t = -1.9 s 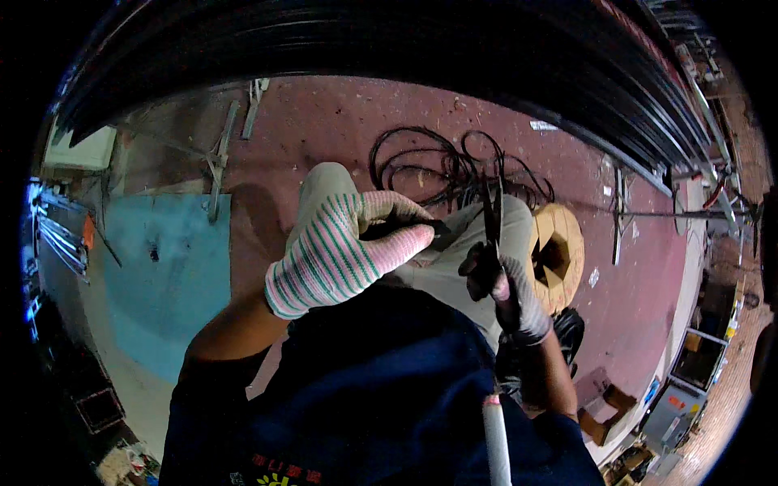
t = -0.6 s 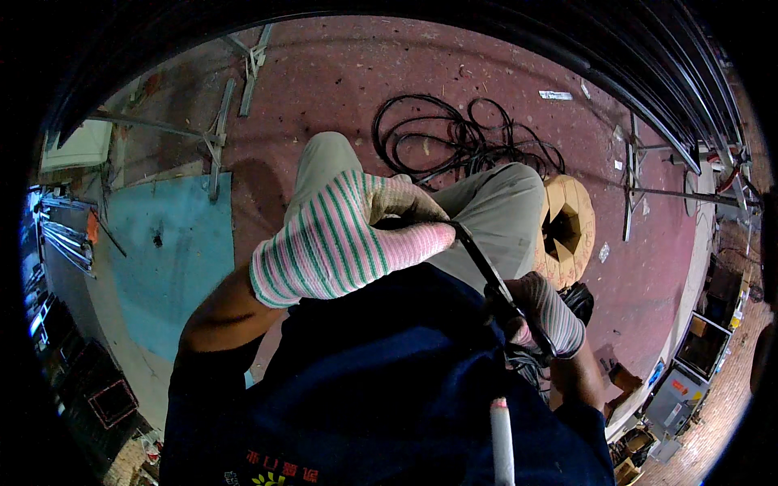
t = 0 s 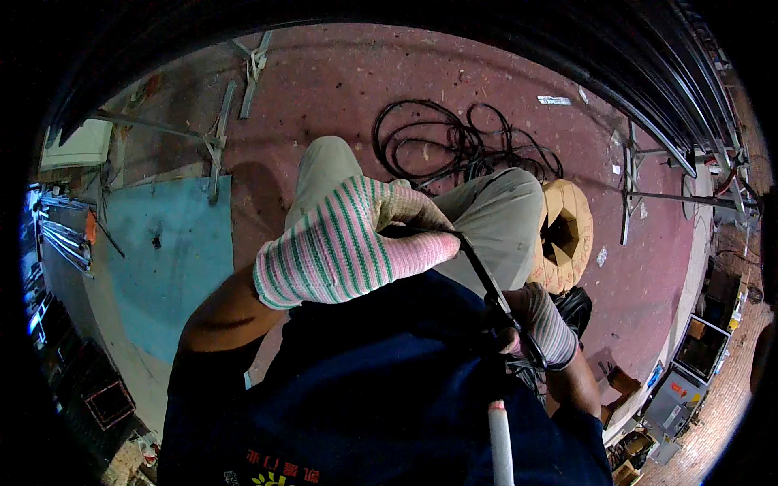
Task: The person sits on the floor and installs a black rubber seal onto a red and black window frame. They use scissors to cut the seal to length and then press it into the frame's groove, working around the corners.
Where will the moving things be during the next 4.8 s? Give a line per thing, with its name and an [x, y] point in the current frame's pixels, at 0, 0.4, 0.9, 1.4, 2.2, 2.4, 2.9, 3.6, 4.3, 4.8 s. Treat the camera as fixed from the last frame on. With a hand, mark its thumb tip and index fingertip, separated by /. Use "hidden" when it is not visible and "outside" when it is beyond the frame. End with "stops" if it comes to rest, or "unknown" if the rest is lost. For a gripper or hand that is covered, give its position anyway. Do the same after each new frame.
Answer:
black scissors: [496, 298] [493, 298] [492, 301] [490, 294] [481, 146] hidden hidden hidden hidden hidden
black rubber seal strip: [423, 232] [423, 231] [421, 230] [419, 231] [370, 218] [362, 217] [397, 157] [517, 153] [528, 117] [533, 112]
left hand: [450, 251]/[445, 240] [449, 250]/[444, 241] [448, 253]/[442, 242] [445, 253]/[440, 245] [401, 235]/[414, 221] [378, 228]/[393, 219] [402, 168]/[416, 157] [713, 111]/[713, 86] [702, 89]/[707, 53] [699, 95]/[705, 55]
right hand: [491, 341]/[492, 325] [490, 350]/[488, 315] [487, 344]/[486, 322] [478, 327]/[486, 315] [465, 172]/[475, 162] [461, 115]/[473, 100] [374, 236]/[367, 190] [410, 213]/[402, 174] [426, 198]/[403, 165] [452, 172]/[421, 142]

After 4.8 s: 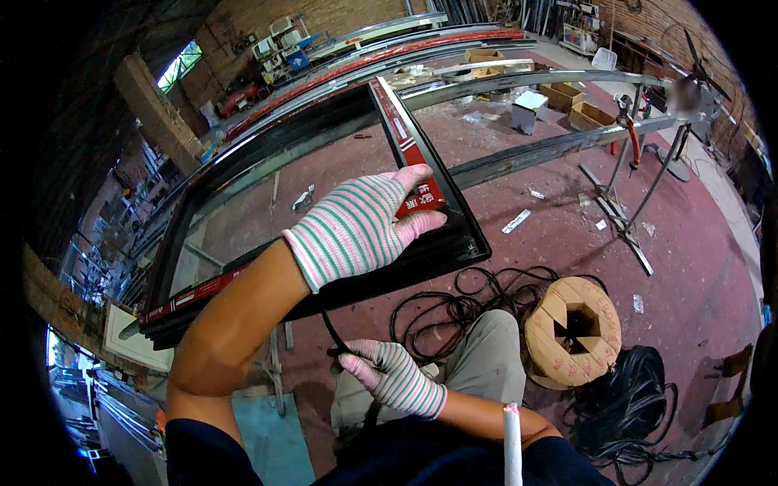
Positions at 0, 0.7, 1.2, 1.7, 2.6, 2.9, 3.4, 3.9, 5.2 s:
black rubber seal strip: [332, 332] [328, 330] [332, 323] [337, 319] [291, 314] [279, 308] [272, 308] [270, 318] [267, 343]
left hand: [427, 216]/[425, 169] [439, 214]/[429, 168] [418, 228]/[424, 182] [401, 238]/[405, 184] [361, 244]/[361, 213] [362, 240]/[358, 215] [350, 251]/[337, 228] [354, 245]/[336, 224] [336, 250]/[325, 231]
right hand: [343, 361]/[335, 352] [345, 358]/[339, 348] [349, 354]/[342, 344] [351, 353]/[343, 344] [300, 324]/[295, 316] [288, 314]/[280, 307] [278, 298]/[270, 301] [276, 296]/[267, 298] [297, 363]/[293, 356]

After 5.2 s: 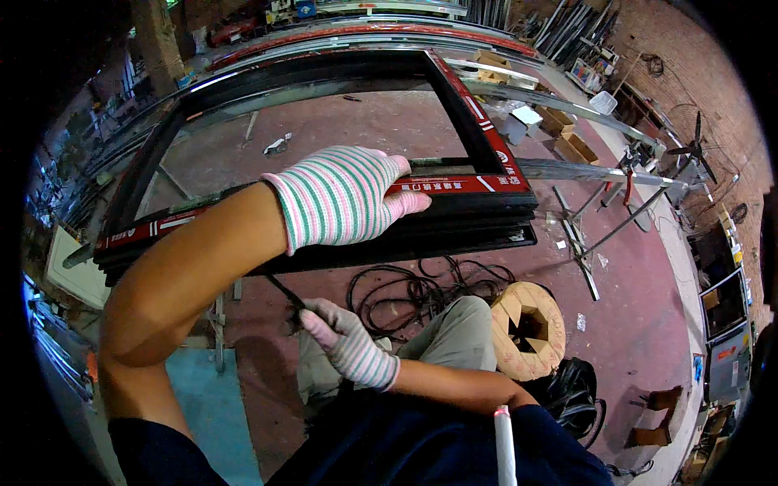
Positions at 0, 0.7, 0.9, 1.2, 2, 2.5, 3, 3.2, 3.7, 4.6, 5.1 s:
black rubber seal strip: [287, 293] [258, 292] [254, 279] [244, 284] [307, 296] [335, 290] [335, 290] [510, 248] [467, 245] [414, 176] [424, 181]
red and black window frame: [401, 188] [401, 188] [401, 188] [401, 188] [401, 188] [319, 199] [403, 177] [437, 174] stops
left hand: [416, 200]/[391, 177] [388, 202]/[374, 177] [389, 202]/[377, 180] [373, 203]/[362, 182] [297, 199]/[287, 197] [164, 215]/[164, 221] [325, 184]/[290, 187] [377, 177]/[344, 176] [368, 333]/[377, 309] [269, 205]/[271, 214] [268, 209]/[272, 220]
right hand: [303, 321]/[293, 312] [269, 307]/[252, 304] [264, 295]/[246, 289] [252, 298]/[235, 296] [312, 350]/[302, 321] [481, 198]/[483, 171] [542, 246]/[547, 229] [462, 293]/[470, 276] [443, 281]/[410, 265] [556, 184]/[551, 159] [565, 181]/[557, 160]

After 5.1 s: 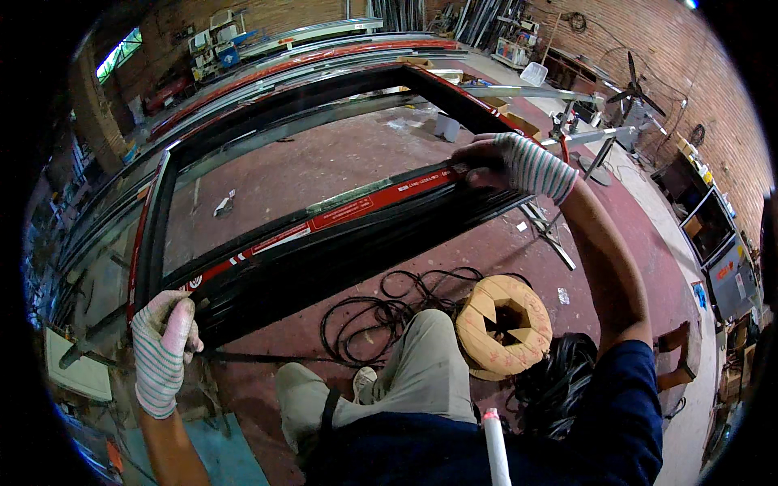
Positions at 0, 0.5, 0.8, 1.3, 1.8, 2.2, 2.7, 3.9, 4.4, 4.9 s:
black rubber seal strip: [310, 233] [297, 236] [303, 242] [295, 253] [280, 263] [245, 276] [116, 340] [120, 344] [123, 338] [187, 369]
left hand: [184, 299]/[193, 306] [192, 300]/[200, 308] [198, 305]/[206, 311] [202, 303]/[212, 315] [204, 304]/[212, 311] [142, 326]/[156, 328] [101, 336]/[111, 328] [151, 332]/[140, 298] [146, 334]/[137, 295] [138, 344]/[129, 311]
right hand: [472, 179]/[460, 158] [443, 192]/[433, 168] [443, 194]/[435, 169] [425, 203]/[421, 175] [386, 220]/[385, 189] [386, 220]/[384, 191] [366, 223]/[373, 198] [318, 237]/[336, 210] [288, 263]/[294, 229] [305, 252]/[317, 222]

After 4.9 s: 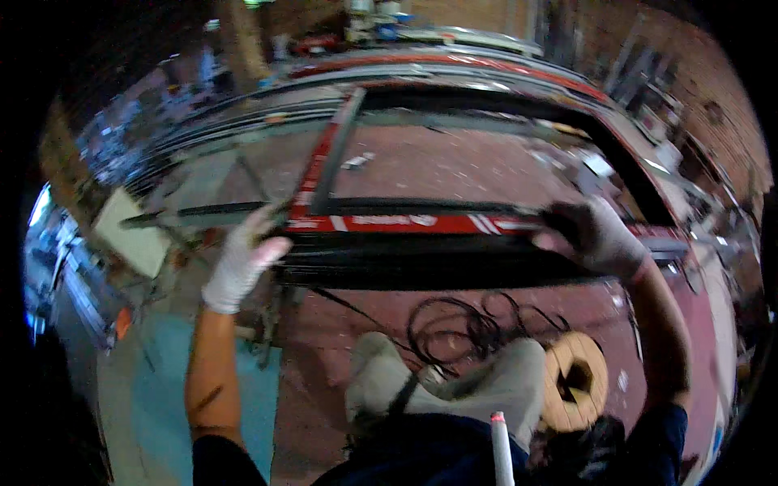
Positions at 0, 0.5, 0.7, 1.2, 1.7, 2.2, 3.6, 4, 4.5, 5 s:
black rubber seal strip: [334, 299] [372, 306] [378, 306] [390, 308] [395, 309] [369, 312] [363, 305] [343, 306] [323, 307] [337, 308]
left hand: [284, 247]/[275, 210] [281, 239]/[281, 204] [279, 237]/[277, 201] [271, 234]/[268, 200] [278, 232]/[276, 197] [254, 223]/[254, 195] [286, 214]/[287, 193] [294, 233]/[294, 196] [302, 236]/[301, 201] [302, 232]/[302, 200]
right hand: [539, 246]/[549, 226] [580, 249]/[581, 223] [585, 248]/[588, 222] [594, 248]/[597, 222] [606, 248]/[606, 223] [533, 249]/[539, 222] [496, 250]/[503, 217] [457, 247]/[467, 213] [417, 243]/[441, 217] [378, 247]/[408, 219]

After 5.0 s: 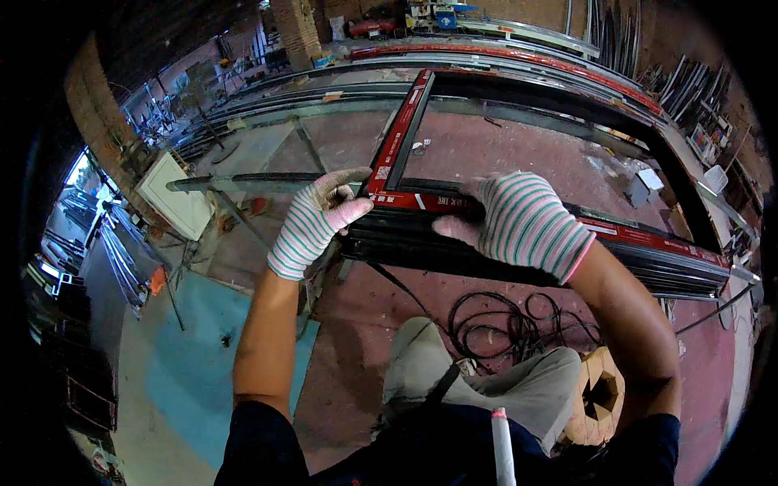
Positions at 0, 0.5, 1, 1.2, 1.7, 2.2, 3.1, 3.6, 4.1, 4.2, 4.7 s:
black rubber seal strip: [395, 283] [400, 283] [400, 283] [396, 286] [406, 288] [453, 307] [412, 290] [392, 281] stops
lit cigarette: [502, 448] [502, 448] [502, 448] [502, 448] [502, 448] [502, 448] [502, 448] [546, 418] [496, 384] [492, 368] [318, 289]
left hand: [367, 204]/[367, 174] [394, 204]/[382, 161] [434, 219]/[436, 183] [434, 221]/[435, 186] [521, 228]/[515, 195] [558, 235]/[554, 206] [566, 324]/[584, 296] [529, 451]/[582, 412] [438, 454]/[510, 430] [429, 450]/[500, 415] [333, 313]/[337, 301]
right hand: [445, 226]/[474, 202] [445, 224]/[464, 201] [478, 219]/[495, 203] [534, 230]/[542, 209] [601, 237]/[601, 214] [636, 277]/[660, 240] [542, 313]/[545, 297] [539, 301]/[539, 293] [521, 286]/[527, 272] [530, 279]/[537, 264] [572, 283]/[582, 265]

